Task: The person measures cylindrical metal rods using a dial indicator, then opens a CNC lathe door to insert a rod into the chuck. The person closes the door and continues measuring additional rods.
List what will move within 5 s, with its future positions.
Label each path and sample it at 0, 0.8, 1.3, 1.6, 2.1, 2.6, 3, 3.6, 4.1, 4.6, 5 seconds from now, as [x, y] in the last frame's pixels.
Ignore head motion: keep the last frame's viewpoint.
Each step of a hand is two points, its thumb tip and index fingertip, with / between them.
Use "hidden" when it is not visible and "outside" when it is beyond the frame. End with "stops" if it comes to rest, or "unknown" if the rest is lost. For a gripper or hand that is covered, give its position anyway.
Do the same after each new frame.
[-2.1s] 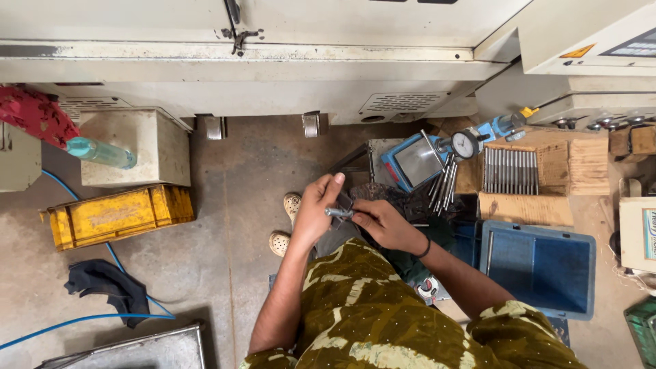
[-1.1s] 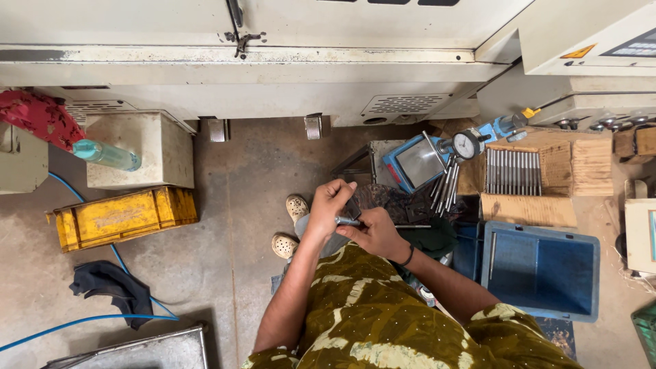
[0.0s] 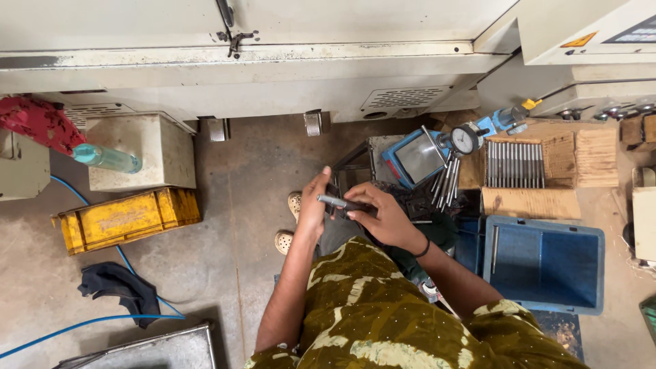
machined steel rod: [346, 204] [335, 210] [336, 210] [338, 212] [335, 212] [345, 229] [385, 210] [417, 206] [452, 194] [392, 195] [358, 205]
dark flat metal snap gauge: [332, 200] [337, 201] [337, 202] [338, 202] [336, 202] [348, 213] [356, 205] [392, 203] hidden hidden hidden
dark flat metal snap gauge: hidden hidden hidden hidden hidden hidden hidden hidden [404, 202] [378, 200] [353, 201]
left hand: [326, 170]/[333, 186] [336, 176]/[339, 192] [338, 175]/[341, 190] [337, 177]/[340, 192] [333, 177]/[338, 193] [347, 191]/[338, 210] [347, 187]/[348, 195] [399, 198]/[395, 195] [409, 196]/[406, 188] [365, 173]/[380, 186] [349, 175]/[354, 193]
right hand: [350, 216]/[347, 199] [345, 216]/[344, 217] [347, 216]/[347, 213] [348, 218]/[345, 213] [344, 216]/[350, 215] [335, 238]/[356, 240] [374, 205]/[376, 207] [407, 202]/[418, 202] [434, 188]/[438, 197] [392, 206]/[393, 193] [367, 214]/[372, 205]

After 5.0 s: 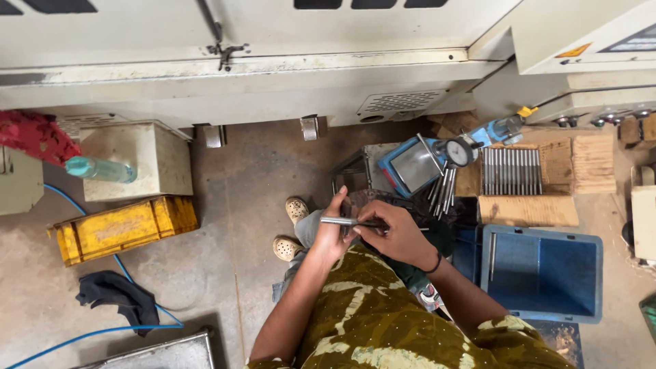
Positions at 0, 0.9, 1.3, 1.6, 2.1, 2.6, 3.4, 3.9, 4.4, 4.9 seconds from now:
machined steel rod: [351, 221] [335, 235] [337, 240] [352, 247] [387, 210] [411, 211] [529, 163] [515, 175] hidden hidden
dark flat metal snap gauge: [346, 215] [332, 227] [340, 230] [334, 226] [377, 222] hidden hidden hidden hidden hidden
machined steel rod: [422, 229] [422, 229] [422, 229] [422, 229] [422, 229] [422, 229] [422, 229] [422, 229] [393, 243] [403, 233]
left hand: [342, 189]/[347, 207] [325, 198]/[332, 217] [338, 205]/[339, 222] [330, 198]/[334, 208] [383, 197]/[389, 198] [368, 184]/[380, 190] [326, 185]/[330, 175] [311, 188]/[322, 183] [286, 185]/[333, 175] [252, 186]/[319, 162]
right hand: [360, 231]/[365, 221] [339, 243]/[342, 234] [335, 260]/[338, 244] [341, 251]/[353, 251] [377, 209]/[383, 205] [402, 199]/[408, 207] [529, 148]/[532, 151] [512, 160]/[509, 158] [396, 235]/[394, 226] [398, 226]/[397, 218]

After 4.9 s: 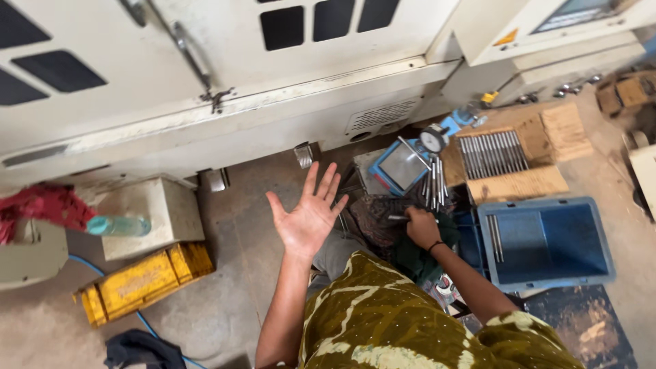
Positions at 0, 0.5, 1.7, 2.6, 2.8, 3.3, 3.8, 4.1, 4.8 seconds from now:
machined steel rod: [410, 218] [395, 204] [361, 206] [365, 200] [362, 203] [362, 168] [360, 162] [376, 178] [370, 191]
left hand: [264, 191]/[318, 161] [251, 198]/[308, 159] [331, 204]/[329, 188] [318, 217]/[312, 209] [315, 220]/[309, 213] [343, 202]/[343, 192] [347, 197]/[345, 186] [331, 193]/[327, 181] [350, 199]/[345, 185]
right hand: [404, 213]/[401, 206] [384, 194]/[379, 195] [371, 218]/[361, 200] [387, 204]/[394, 177] [382, 205]/[389, 180] [369, 169]/[352, 157] [366, 165]/[353, 164] [388, 167]/[373, 174] [379, 196]/[367, 201]

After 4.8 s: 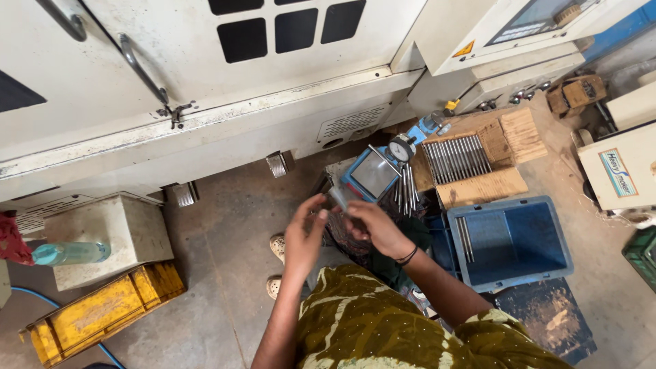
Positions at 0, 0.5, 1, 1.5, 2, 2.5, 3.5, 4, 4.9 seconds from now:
machined steel rod: [342, 204] [395, 211] [372, 202] [350, 210] [384, 184] [379, 174] [372, 169] [372, 168] [372, 162]
left hand: [322, 213]/[317, 199] [312, 212]/[306, 197] [319, 210]/[319, 198] [327, 211]/[332, 199] [311, 206]/[311, 195] [296, 214]/[300, 204] [295, 223]/[302, 215] stops
right hand: [351, 208]/[340, 214] [381, 202]/[385, 203] [373, 192]/[364, 195] [369, 213]/[351, 206] [371, 177]/[378, 170] [369, 165]/[371, 160] [366, 163]/[365, 160] [366, 163]/[365, 159] [365, 156]/[365, 152]

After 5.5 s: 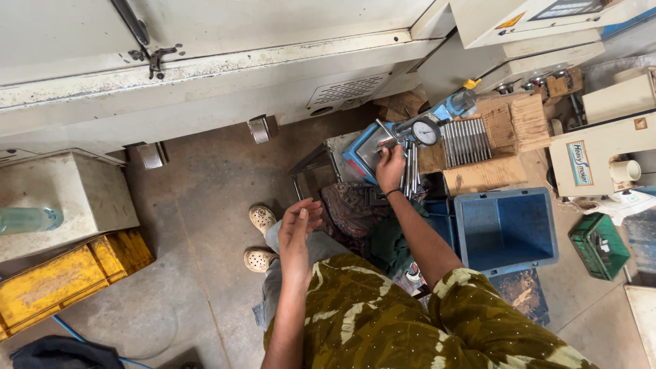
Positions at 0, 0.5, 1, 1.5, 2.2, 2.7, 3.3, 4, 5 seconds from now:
dark flat metal snap gauge: [376, 196] hidden hidden hidden [360, 196] [278, 200] [301, 200] [310, 225] [378, 208]
machined steel rod: [390, 142] [402, 179] [390, 201] [394, 200] [379, 189] [354, 164] [321, 198] [308, 227] [387, 190]
left hand: [302, 211]/[310, 201] [304, 202]/[313, 194] [332, 187]/[340, 182] [342, 188]/[349, 184] [335, 188]/[337, 186] [244, 181]/[274, 190] [273, 173]/[298, 190] [284, 196]/[303, 200] [342, 201]/[336, 189]
right hand: [382, 134]/[382, 130] [383, 178]/[387, 174] [366, 201]/[398, 194] [377, 199]/[393, 196] [365, 197]/[370, 181] [356, 169]/[351, 161] [335, 203]/[320, 189] [324, 225]/[308, 218] [376, 202]/[373, 206]

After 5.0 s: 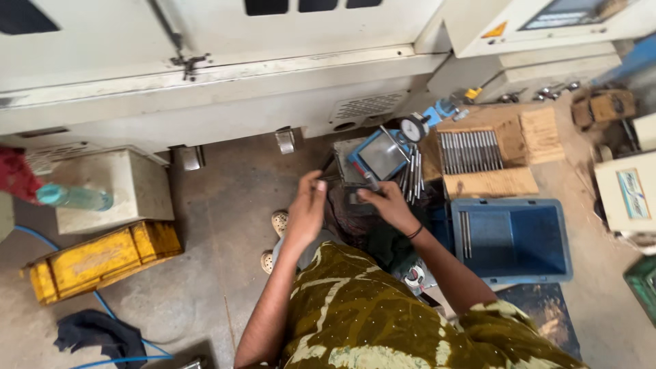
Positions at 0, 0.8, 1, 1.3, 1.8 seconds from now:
machined steel rod: [369, 180] [371, 201] [370, 199] [362, 195] [377, 178]
left hand: [318, 182]/[317, 174] [302, 180]/[315, 176] [289, 177]/[302, 172] [288, 167]/[301, 162] [307, 158]/[318, 157]
right hand: [357, 191]/[356, 196] [367, 200]/[372, 195] [364, 201]/[373, 194] [360, 199]/[368, 190] [367, 183]/[372, 185]

